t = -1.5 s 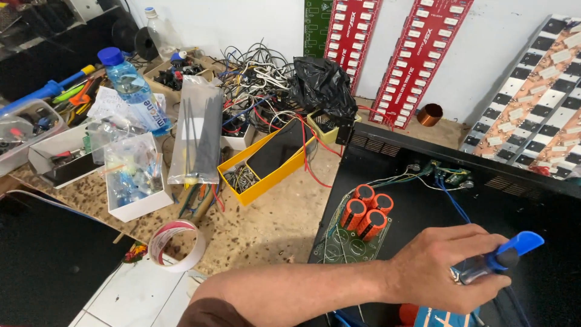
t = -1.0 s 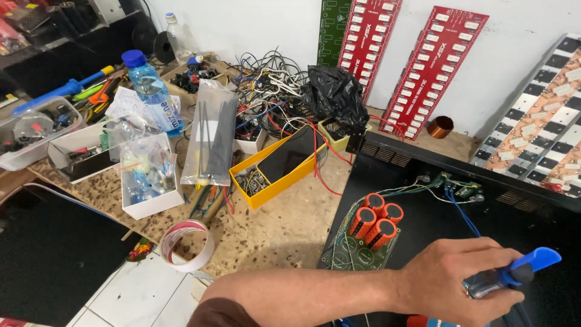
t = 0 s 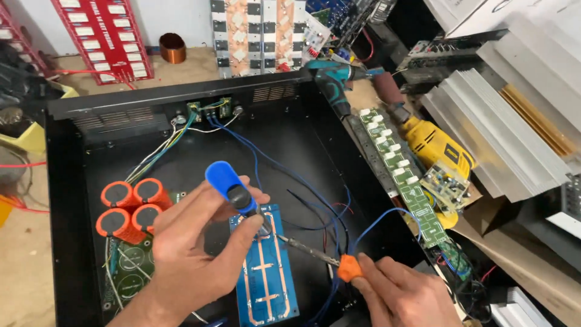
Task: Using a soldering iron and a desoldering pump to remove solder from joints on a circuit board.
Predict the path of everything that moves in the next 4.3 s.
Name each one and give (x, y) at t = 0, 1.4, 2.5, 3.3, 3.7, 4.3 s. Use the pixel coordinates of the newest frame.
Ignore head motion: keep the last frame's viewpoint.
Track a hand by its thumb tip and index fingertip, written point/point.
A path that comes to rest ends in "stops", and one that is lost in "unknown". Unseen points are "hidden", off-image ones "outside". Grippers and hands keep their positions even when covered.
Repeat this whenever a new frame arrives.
blue and silver desoldering pump: (242, 202) (217, 183) (232, 193) (237, 201) (241, 202) (244, 206)
orange-handled soldering iron: (347, 267) (381, 241) (438, 283) (349, 257) (350, 257) (348, 266)
left hand: (256, 214)/(252, 189) (219, 192)/(214, 171) (249, 206)/(237, 183) (251, 209)/(241, 189) (253, 211)/(243, 188) (258, 214)/(245, 190)
right hand: (356, 282)/(360, 256) (384, 260)/(386, 261) (447, 300)/(437, 267) (358, 268)/(353, 239) (358, 269)/(347, 239) (357, 282)/(348, 252)

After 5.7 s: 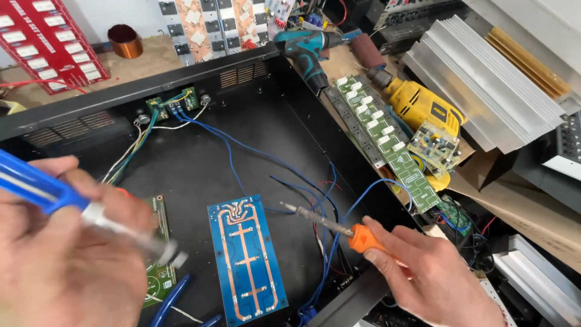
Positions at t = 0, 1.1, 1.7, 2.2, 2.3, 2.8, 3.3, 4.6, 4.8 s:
blue and silver desoldering pump: (77, 205) (160, 180) (207, 182) (240, 202) (232, 201) (209, 194) (212, 191) (218, 174) (125, 185)
orange-handled soldering iron: (361, 238) (342, 247) (344, 243) (343, 250) (343, 249) (341, 248) (338, 248) (373, 238) (369, 233)
left hand: (76, 206)/(75, 168) (180, 179)/(167, 149) (225, 191)/(212, 149) (259, 205)/(245, 173) (254, 204)/(237, 170) (231, 197)/(199, 158) (235, 195)/(208, 159) (241, 185)/(233, 166) (179, 193)/(157, 160)
right hand: (374, 256)/(365, 221) (353, 259)/(348, 225) (353, 254)/(350, 223) (356, 262)/(344, 229) (356, 260)/(346, 227) (354, 259)/(348, 225) (358, 240)/(345, 228) (395, 239)/(378, 221) (382, 243)/(379, 218)

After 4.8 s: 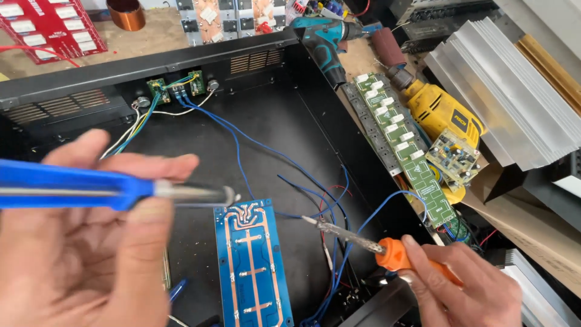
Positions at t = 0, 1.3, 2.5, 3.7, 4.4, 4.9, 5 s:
blue and silver desoldering pump: (123, 191) (197, 198) (258, 224) (277, 220) (123, 237) (140, 211) (193, 200)
orange-handled soldering iron: (390, 253) (363, 287) (364, 286) (365, 285) (371, 289) (365, 287) (365, 287)
left hand: (187, 203)/(163, 162) (213, 207)/(203, 151) (275, 239)/(261, 194) (287, 246)/(281, 211) (46, 211)/(166, 202) (146, 198)/(141, 148) (211, 207)/(189, 147)
right hand: (403, 265)/(403, 239) (377, 297)/(371, 267) (378, 283)/(372, 272) (380, 284)/(376, 273) (385, 290)/(383, 275) (379, 290)/(376, 276) (378, 290)/(377, 276)

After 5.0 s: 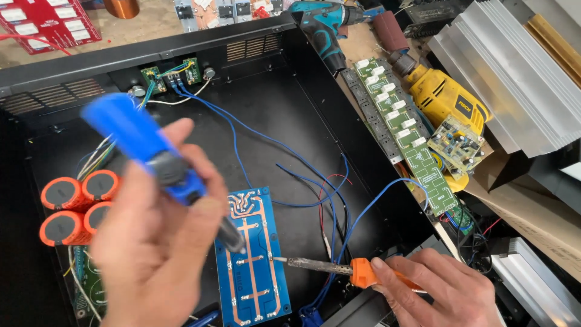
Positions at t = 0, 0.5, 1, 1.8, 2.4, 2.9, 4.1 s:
blue and silver desoldering pump: (182, 184) (241, 200) (260, 214) (277, 219) (112, 231) (118, 216) (225, 209)
orange-handled soldering iron: (361, 272) (361, 273) (361, 275) (376, 275) (368, 271) (352, 274) (354, 276)
left hand: (201, 191)/(177, 130) (269, 216)/(249, 160) (282, 239)/(248, 183) (301, 240)/(284, 209) (42, 234)/(178, 209) (95, 196)/(136, 157) (243, 228)/(204, 187)
right hand: (374, 275)/(374, 261) (383, 270)/(374, 264) (375, 277)/(374, 261) (402, 274)/(392, 267) (379, 281)/(381, 258) (362, 279)/(365, 262) (366, 287)/(371, 259)

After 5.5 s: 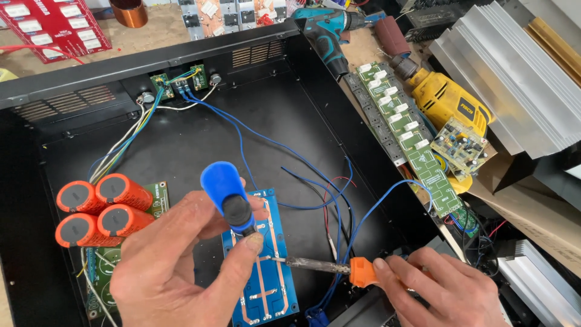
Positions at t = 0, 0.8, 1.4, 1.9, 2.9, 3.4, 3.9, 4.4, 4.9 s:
blue and silver desoldering pump: (239, 216) (252, 218) (204, 214) (130, 230) (238, 214) (246, 217) (299, 227) (126, 221) (127, 248)
orange-handled soldering iron: (360, 272) (360, 277) (413, 265) (366, 277) (355, 293) (354, 296) (364, 297) (369, 284) (357, 277)
left hand: (260, 232)/(233, 184) (272, 234)/(254, 200) (234, 231)/(221, 194) (79, 197)/(176, 205) (261, 228)/(233, 177) (271, 230)/(246, 182) (305, 235)/(310, 209) (76, 208)/(165, 190) (124, 231)/(133, 177)
right hand: (385, 272)/(377, 264) (384, 276)/(378, 267) (426, 275)/(429, 260) (384, 279)/(382, 267) (370, 300)/(374, 281) (378, 301)/(375, 285) (382, 296)/(384, 282) (380, 293)/(384, 276) (373, 288)/(373, 270)

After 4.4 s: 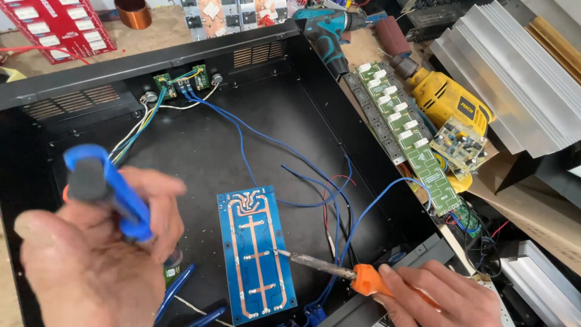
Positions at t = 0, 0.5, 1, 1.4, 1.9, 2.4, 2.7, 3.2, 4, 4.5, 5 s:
blue and silver desoldering pump: (127, 213) (128, 238) (175, 228) (203, 191) (232, 217) (221, 234) (225, 239) (253, 302) (167, 191) (187, 209) (178, 180)
orange-handled soldering iron: (365, 279) (354, 272) (353, 245) (353, 242) (354, 243) (354, 243) (354, 242) (357, 238) (380, 214) (360, 230) (372, 200)
blue circuit board with copper traces: (257, 254) (257, 254) (257, 254) (257, 254) (257, 254) (257, 254) (257, 254) (252, 238) (237, 231) stops
left hand: (79, 199)/(165, 184) (125, 222)/(135, 171) (164, 212)/(186, 144) (230, 209)/(204, 142) (255, 235)/(239, 168) (255, 247)/(236, 181) (256, 254)/(243, 187) (270, 272)/(276, 232) (159, 180)/(153, 139) (150, 180)/(179, 151) (203, 179)/(193, 154)
right hand: (376, 288)/(380, 271) (369, 282)/(369, 265) (366, 253)/(356, 236) (365, 252)/(357, 233) (366, 255)/(357, 234) (366, 254)/(362, 235) (366, 252)/(362, 233) (372, 246)/(366, 228) (395, 233)/(390, 202) (366, 257)/(352, 255) (372, 225)/(375, 214)

